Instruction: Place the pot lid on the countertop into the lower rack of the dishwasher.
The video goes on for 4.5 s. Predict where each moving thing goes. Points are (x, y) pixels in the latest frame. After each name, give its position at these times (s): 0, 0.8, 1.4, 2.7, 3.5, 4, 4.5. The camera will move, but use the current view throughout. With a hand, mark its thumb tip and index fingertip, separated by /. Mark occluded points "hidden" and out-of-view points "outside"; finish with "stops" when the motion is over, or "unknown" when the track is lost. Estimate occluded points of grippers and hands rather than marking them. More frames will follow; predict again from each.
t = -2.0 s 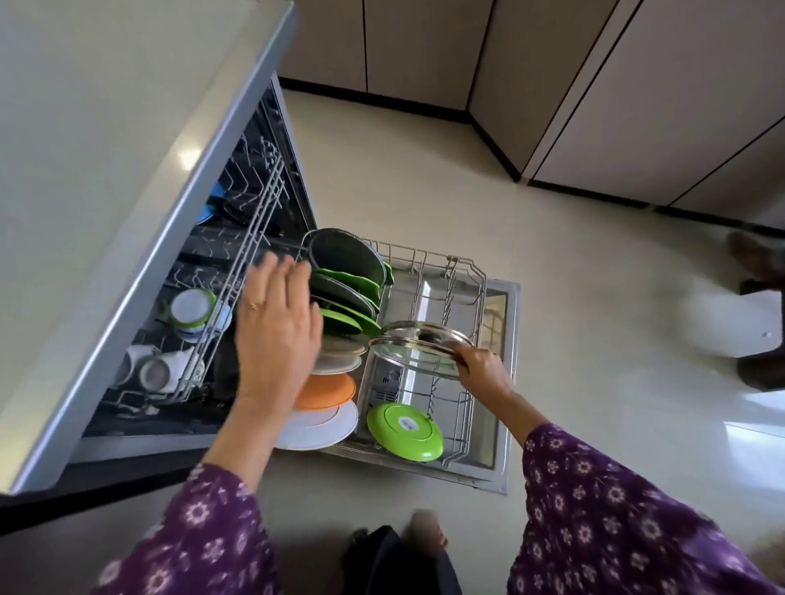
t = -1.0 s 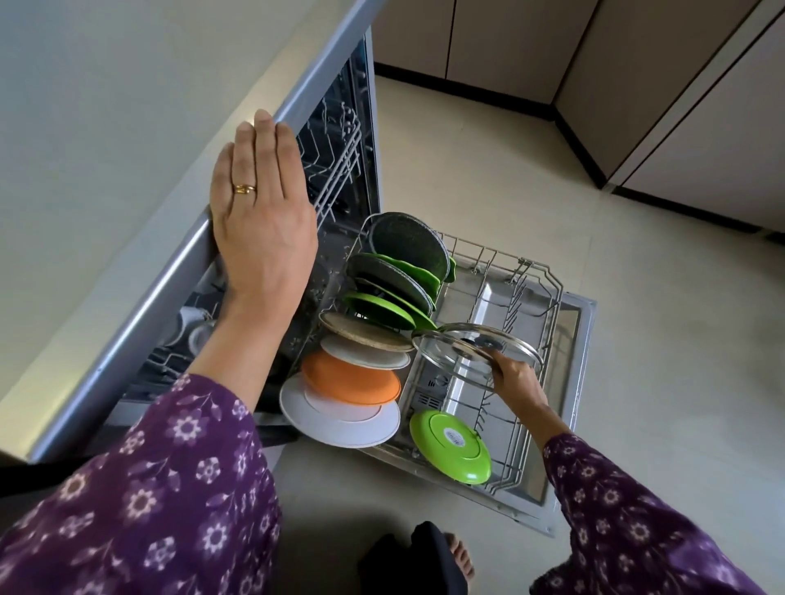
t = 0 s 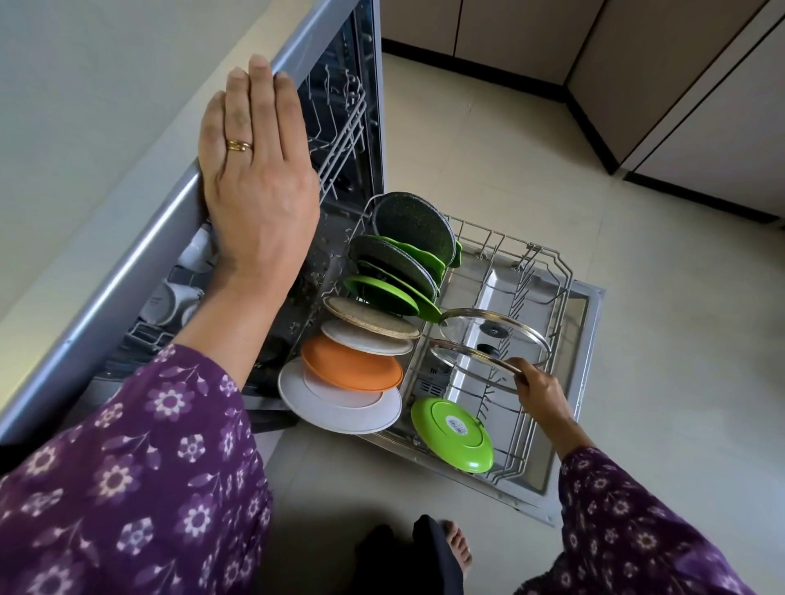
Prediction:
small glass pot lid with black knob: hidden hidden hidden hidden (641, 181) (516, 243) (501, 263)
left hand: (286, 139)/(269, 73) (103, 204)/(46, 87) outside outside (312, 81)/(283, 14) (360, 58)/outside (372, 61)/outside
right hand: (520, 381)/(511, 364) (275, 304)/(273, 258) unknown

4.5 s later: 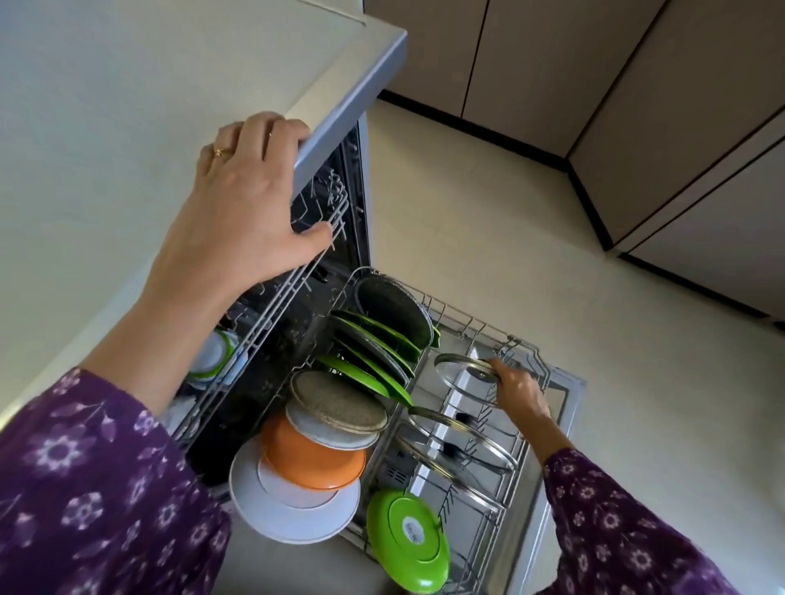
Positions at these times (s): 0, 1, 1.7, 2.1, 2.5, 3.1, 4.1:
small glass pot lid with black knob: (470, 377) (474, 365) (453, 372) (461, 366) (480, 363) (491, 375) (474, 376)
right hand: (502, 376)/(490, 366) (509, 378)/(498, 359) (482, 373)/(470, 363) (496, 378)/(489, 369) (512, 382)/(508, 372) (526, 395)/(520, 382) (507, 382)/(500, 377)

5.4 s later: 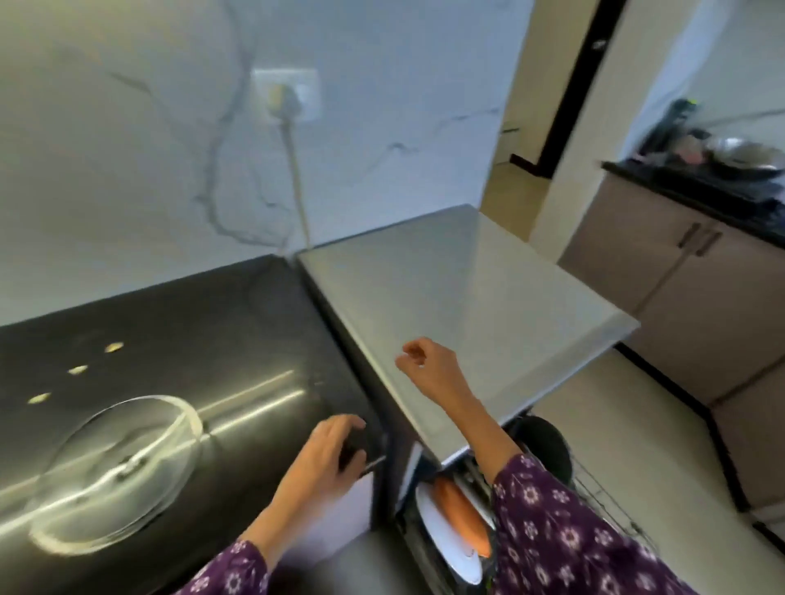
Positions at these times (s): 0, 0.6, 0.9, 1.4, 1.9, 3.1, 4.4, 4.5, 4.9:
medium glass pot lid with black knob: (118, 472) (97, 476) (132, 444) (504, 371) (726, 518) (622, 496) (601, 502) (604, 500) (629, 507)
left hand: (361, 455)/(362, 430) (261, 510)/(265, 470) (264, 513)/(270, 476) (361, 461)/(356, 463) (550, 399)/(547, 380) (578, 372)/(578, 351) stops
right hand: (399, 359)/(404, 352) (161, 453)/(173, 453) (207, 436)/(203, 422) (540, 395)/(553, 386) outside/(779, 540) (646, 517)/(637, 502) (632, 519)/(624, 519) (637, 518)/(629, 517) (657, 531)/(654, 531)

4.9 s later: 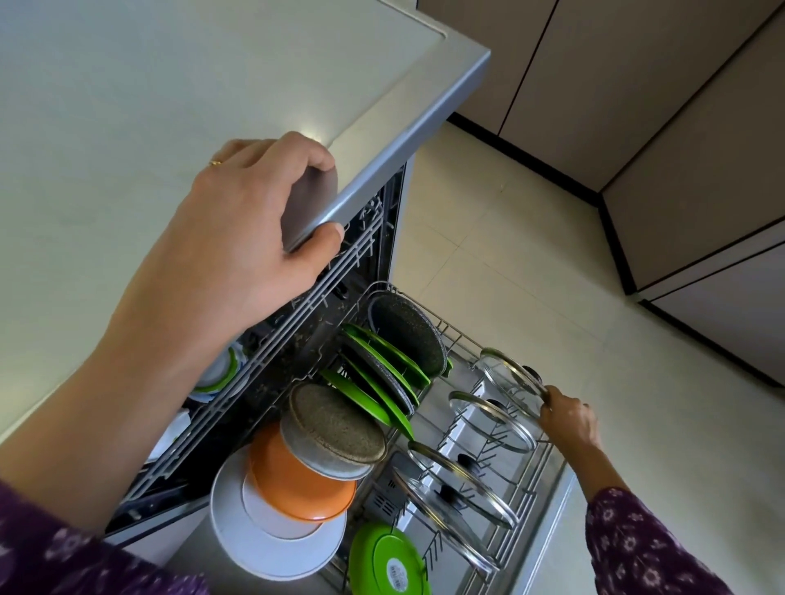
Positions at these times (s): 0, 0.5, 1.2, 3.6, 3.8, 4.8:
right hand: (550, 400)/(546, 397) (550, 407)/(544, 403) (548, 409)/(539, 402) (554, 405)/(549, 404) (554, 405)/(547, 401) (540, 410)/(532, 412)

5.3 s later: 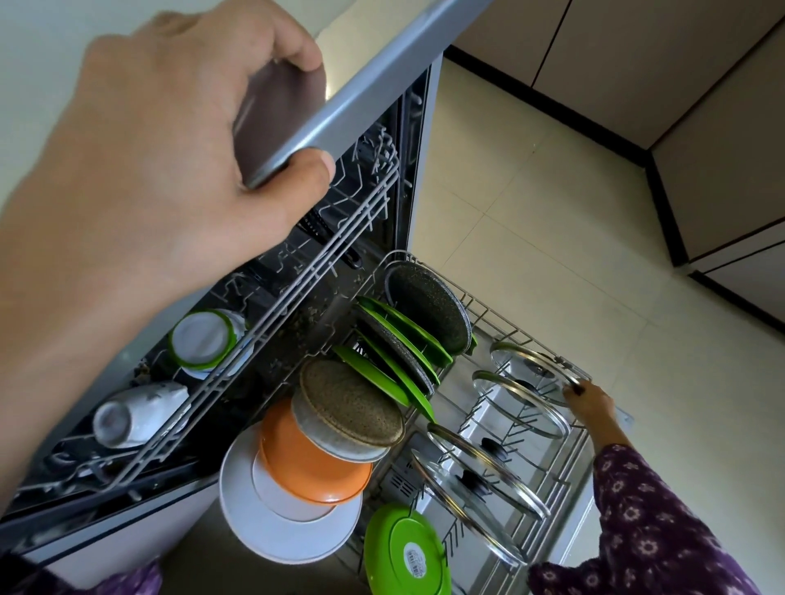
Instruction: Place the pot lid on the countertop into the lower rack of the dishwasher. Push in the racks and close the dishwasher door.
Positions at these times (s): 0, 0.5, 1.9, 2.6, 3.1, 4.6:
large glass pot lid with steel rim: (469, 507) (469, 507) (469, 507) (469, 507) (469, 507) (267, 358)
small glass pot lid with black knob: (520, 402) (520, 402) (520, 402) (520, 402) (520, 402) (347, 281)
medium glass pot lid with black knob: (536, 371) (542, 369) (542, 369) (542, 369) (542, 369) (373, 256)
lower wire dishwasher rack: (420, 442) (420, 442) (420, 442) (416, 455) (403, 439) (272, 338)
right hand: (564, 385)/(568, 397) (572, 405)/(590, 384) outside outside/(542, 561) (512, 547)/(513, 545) (321, 385)/(327, 382)

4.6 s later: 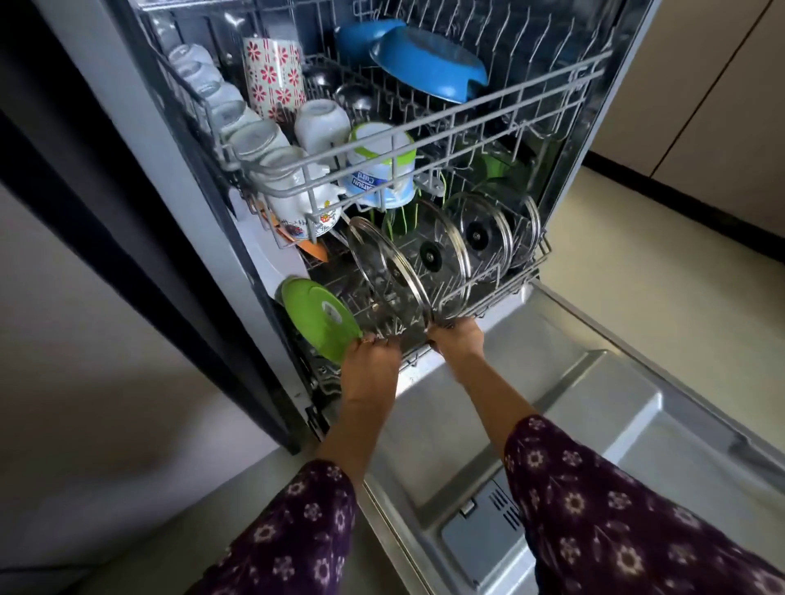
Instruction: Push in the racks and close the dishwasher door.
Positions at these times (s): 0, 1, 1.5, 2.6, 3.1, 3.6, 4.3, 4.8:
large glass pot lid with steel rim: (388, 272) (365, 265) (365, 265) (365, 265) hidden hidden hidden hidden
small glass pot lid with black knob: (480, 238) (466, 221) (466, 221) (466, 221) hidden hidden hidden hidden
medium glass pot lid with black knob: (510, 223) (495, 211) (495, 211) (495, 211) hidden hidden hidden hidden
stainless steel dishwasher door: (570, 454) (570, 454) (570, 454) (682, 502) (773, 321) (635, 63) (560, 44) (540, 69)
left hand: (384, 375)/(392, 358) (439, 421)/(433, 402) outside outside unknown
right hand: (433, 328)/(437, 334) (452, 376)/(468, 363) outside outside unknown

